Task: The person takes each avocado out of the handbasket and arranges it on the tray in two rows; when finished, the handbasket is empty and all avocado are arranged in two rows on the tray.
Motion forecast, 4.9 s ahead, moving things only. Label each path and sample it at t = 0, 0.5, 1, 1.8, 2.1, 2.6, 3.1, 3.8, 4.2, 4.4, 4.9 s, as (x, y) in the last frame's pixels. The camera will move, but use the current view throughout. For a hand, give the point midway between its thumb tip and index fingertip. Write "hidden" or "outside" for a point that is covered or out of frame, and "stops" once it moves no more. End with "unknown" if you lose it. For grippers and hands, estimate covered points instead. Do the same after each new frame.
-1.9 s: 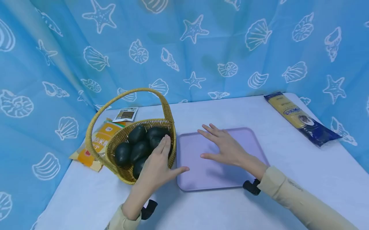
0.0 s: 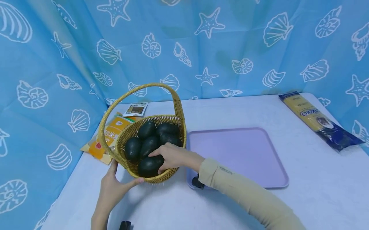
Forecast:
dark green avocado: (151, 165) (152, 166) (150, 156) (197, 131) (200, 132) (202, 130) (200, 132) (194, 134) stops
right hand: (156, 162) (154, 164) (153, 156) (199, 135) (203, 135) (205, 135) (205, 136) (201, 133) (187, 131) (177, 133) (169, 138)

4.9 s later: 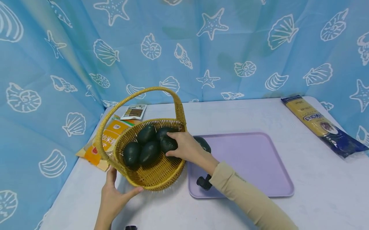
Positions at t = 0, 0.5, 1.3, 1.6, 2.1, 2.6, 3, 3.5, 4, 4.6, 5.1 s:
dark green avocado: (170, 146) (168, 148) (168, 145) (170, 141) (179, 134) (196, 130) (208, 129) (216, 134) (219, 141) stops
right hand: (170, 143) (170, 148) (169, 144) (171, 140) (179, 134) (196, 128) (207, 128) (216, 133) (219, 140) stops

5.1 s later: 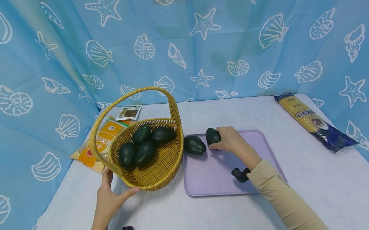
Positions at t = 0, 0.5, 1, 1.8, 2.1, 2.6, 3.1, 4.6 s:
dark green avocado: (145, 153) (145, 153) (145, 153) (145, 153) (144, 154) (143, 156) (142, 156) (184, 124)
right hand: (215, 137) (211, 129) (185, 123) (150, 146) (147, 150) (148, 151) (148, 152) (188, 124)

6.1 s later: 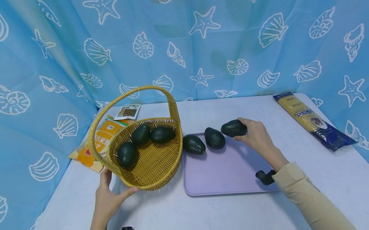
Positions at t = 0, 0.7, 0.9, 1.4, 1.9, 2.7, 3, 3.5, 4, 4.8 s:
right hand: (237, 128) (239, 133) (237, 133) (237, 131) (229, 126) (193, 122) (179, 126) (163, 133) (161, 133) (162, 136)

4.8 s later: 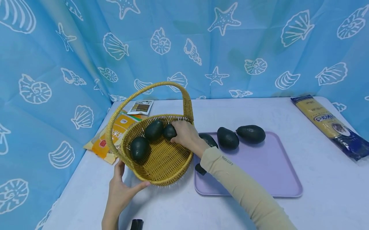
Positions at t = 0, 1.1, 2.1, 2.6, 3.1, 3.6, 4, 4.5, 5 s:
dark green avocado: (172, 132) (180, 122) (209, 144) (216, 160) (217, 169) (217, 171) (217, 169) (210, 167) (210, 167)
right hand: (174, 133) (181, 121) (208, 144) (214, 158) (214, 166) (213, 167) (213, 166) (208, 154) (187, 139)

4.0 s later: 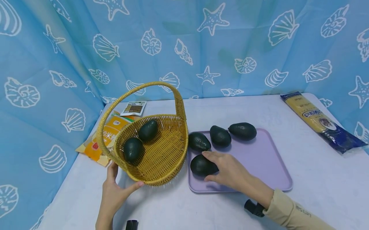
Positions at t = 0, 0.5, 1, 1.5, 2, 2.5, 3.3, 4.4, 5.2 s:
dark green avocado: (205, 165) (196, 163) (196, 163) (196, 163) (196, 163) (196, 163) (196, 163) (196, 163) hidden
dark green avocado: (133, 149) (133, 149) (133, 149) (133, 149) (133, 149) (133, 149) (133, 149) (130, 150) (127, 138)
right hand: (206, 164) (200, 153) (180, 138) (159, 133) (143, 133) (140, 136) (133, 133) (132, 152) (129, 139)

